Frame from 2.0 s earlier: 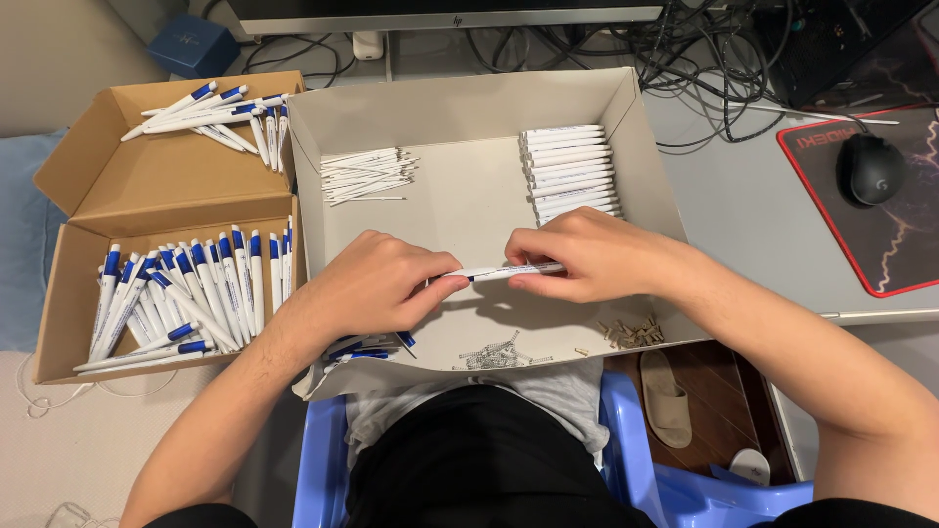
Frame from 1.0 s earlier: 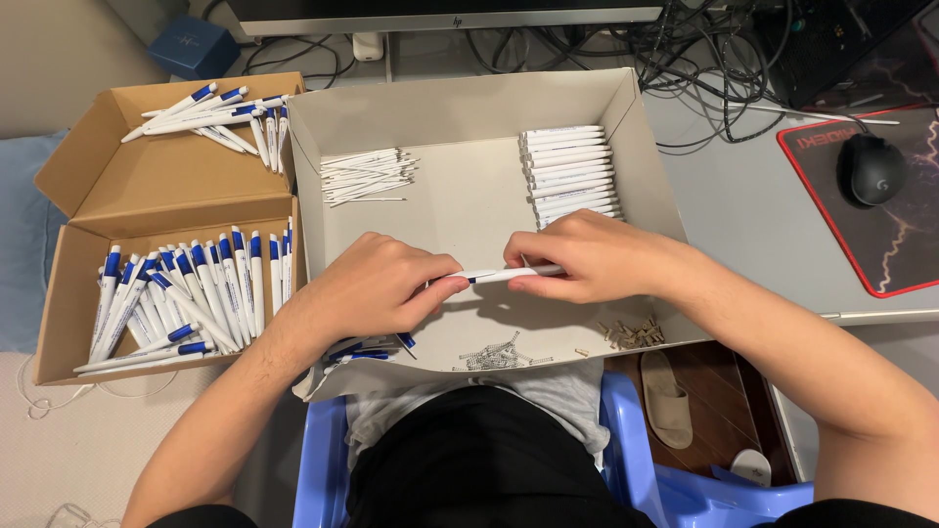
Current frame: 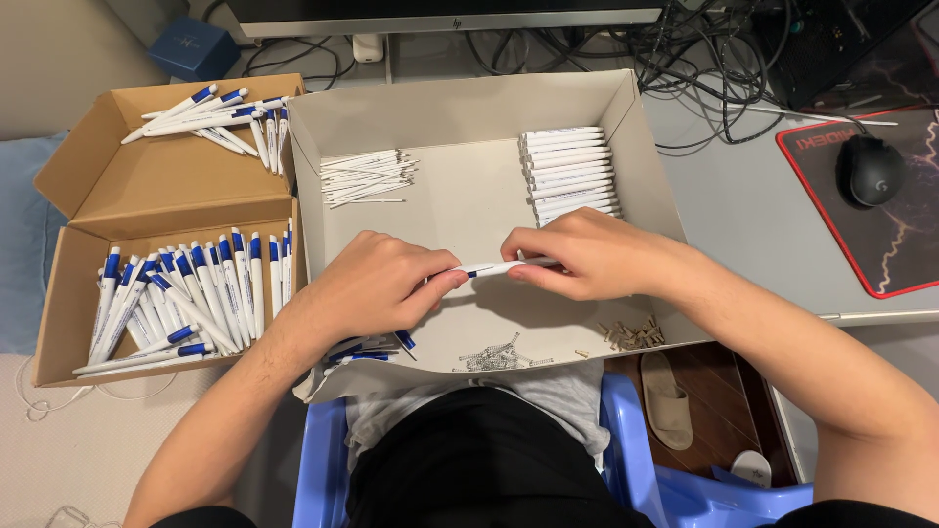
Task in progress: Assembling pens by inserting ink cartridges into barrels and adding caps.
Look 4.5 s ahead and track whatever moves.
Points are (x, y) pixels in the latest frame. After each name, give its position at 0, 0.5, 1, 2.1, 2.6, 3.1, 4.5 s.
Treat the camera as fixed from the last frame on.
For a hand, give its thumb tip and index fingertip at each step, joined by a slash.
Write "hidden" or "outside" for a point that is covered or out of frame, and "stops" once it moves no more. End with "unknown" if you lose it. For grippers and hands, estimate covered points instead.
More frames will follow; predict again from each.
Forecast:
blue and white pen cap: (461, 273) (457, 260) (439, 248) (405, 250) (446, 260) (457, 259) (435, 256)
left hand: (456, 271)/(438, 295) (451, 267)/(448, 277) (434, 259)/(454, 244) (396, 261)/(404, 243) (419, 271)/(439, 251) (447, 270)/(461, 247) (417, 252)/(436, 242)
right hand: (518, 270)/(523, 270) (521, 269)/(525, 258) (524, 262)/(529, 251) (517, 267)/(528, 264) (474, 253)/(450, 277) (466, 278)/(446, 291) (477, 286)/(452, 279)

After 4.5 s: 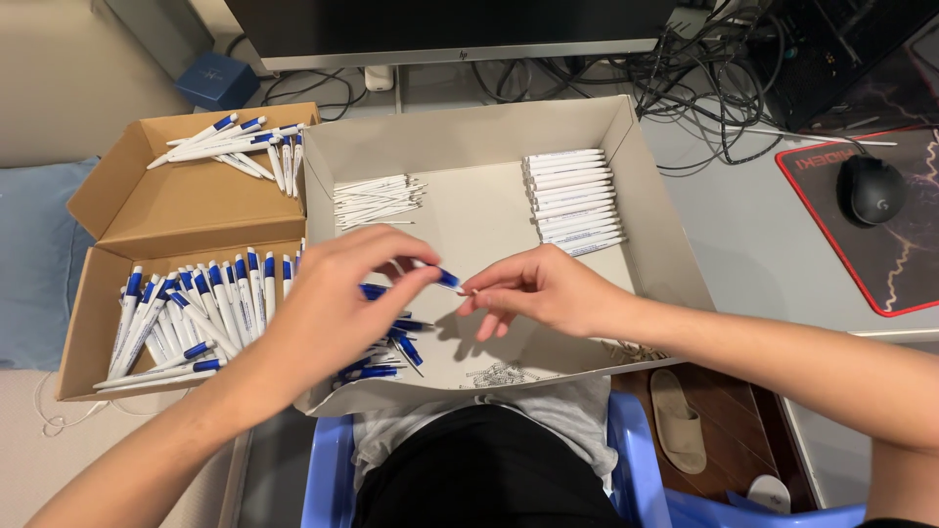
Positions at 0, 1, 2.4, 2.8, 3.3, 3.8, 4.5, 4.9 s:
white pen barrel: hidden (533, 279) (497, 264) (525, 248) (524, 244) (525, 264) (531, 252) (564, 201)
thin white ink cartridge: hidden hidden (459, 285) (462, 281) (450, 270) (430, 251) (461, 250) (450, 257)
small metal spring: hidden hidden hidden hidden (479, 261) (449, 225) (473, 222) (471, 239)
left hand: (425, 272)/(442, 262) (350, 373)/(348, 368) (449, 299)/(464, 301) (421, 310)/(443, 306) (411, 298)/(436, 298) (413, 299)/(435, 297) (456, 305)/(466, 307) (426, 294)/(443, 294)
right hand: (482, 305)/(458, 298) (612, 342)/(616, 342) (506, 267)/(505, 269) (541, 248)/(540, 252) (537, 249)/(522, 248) (534, 272)/(524, 268) (537, 265)/(516, 261) (561, 217)/(561, 213)

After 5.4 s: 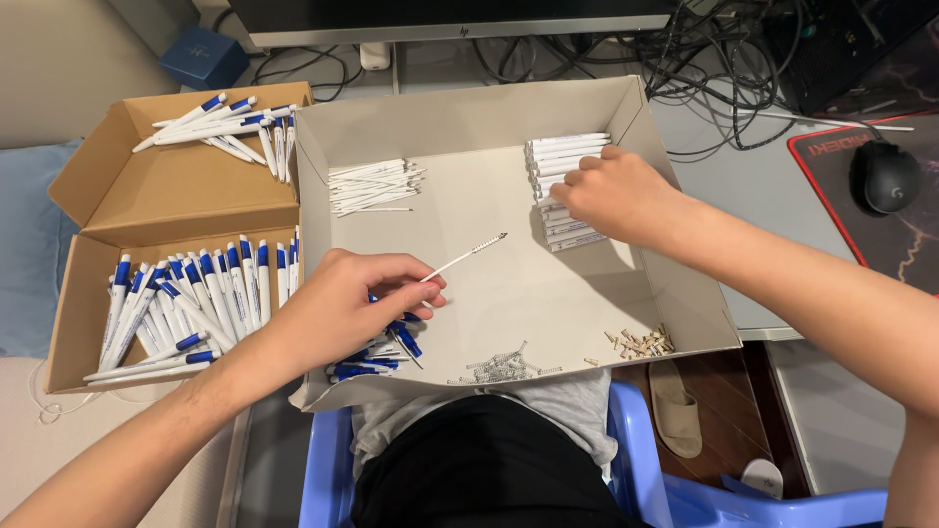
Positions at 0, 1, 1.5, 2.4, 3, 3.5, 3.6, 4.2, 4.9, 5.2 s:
thin white ink cartridge: (464, 258) (431, 246) (378, 182) hidden hidden hidden hidden hidden hidden hidden
white pen with blue cap: (263, 285) (263, 285) (263, 285) (263, 285) (297, 290) (286, 258) (267, 230) (347, 166) (451, 230) (461, 236)
large grey cardboard tray: (484, 243) (484, 243) (484, 243) (489, 257) (489, 270) stops
left hand: (429, 291)/(446, 292) (387, 257)/(394, 246) (353, 186)/(349, 184) (287, 253)/(268, 260) (275, 254)/(281, 241) (256, 227)/(246, 213) (226, 217)/(209, 201) (237, 183)/(209, 149) (376, 245)/(400, 225) (390, 255)/(411, 234)
right hand: (580, 209)/(576, 199) (517, 298)/(511, 309) (509, 347)/(513, 348) (504, 399)/(520, 406) (539, 247)/(536, 257) (553, 264)/(575, 274) (589, 302)/(610, 290) (605, 295)/(622, 277) (612, 314)/(633, 280) (607, 321)/(635, 284)

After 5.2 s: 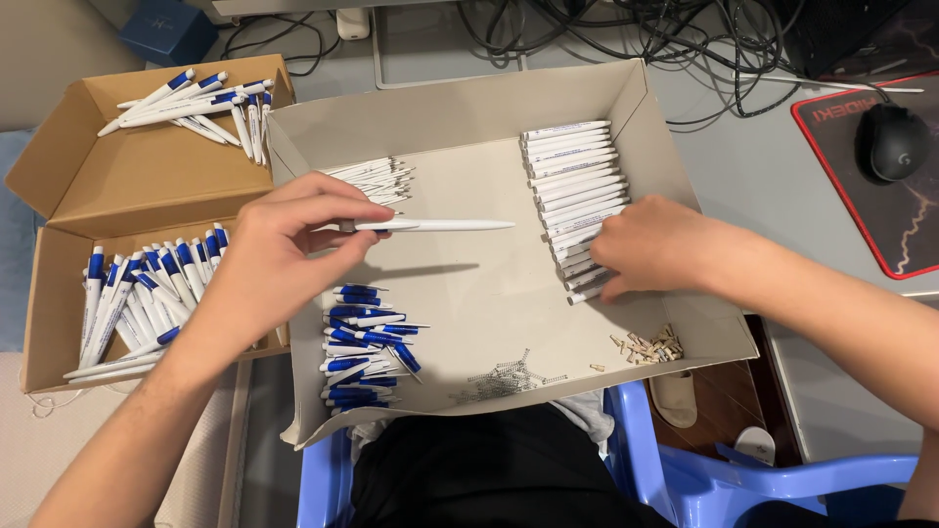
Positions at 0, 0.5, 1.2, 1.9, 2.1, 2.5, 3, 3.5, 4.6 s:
white pen with blue cap: (425, 226) (478, 241) (470, 243) (475, 249) (475, 250) (484, 252) (482, 271) stops
left hand: (371, 240)/(392, 216) (424, 253)/(440, 232) (428, 262)/(437, 247) (427, 271)/(444, 280) (433, 268)/(449, 263) (434, 267)/(449, 258) (437, 286)/(450, 271) stops
right hand: (604, 300)/(633, 261) (502, 256)/(479, 244) (504, 230)/(508, 260) (498, 243)/(516, 259) (506, 239)/(519, 258) (515, 252)/(522, 244) (528, 270)/(519, 278) (529, 277)/(527, 277) (535, 261)/(539, 264)

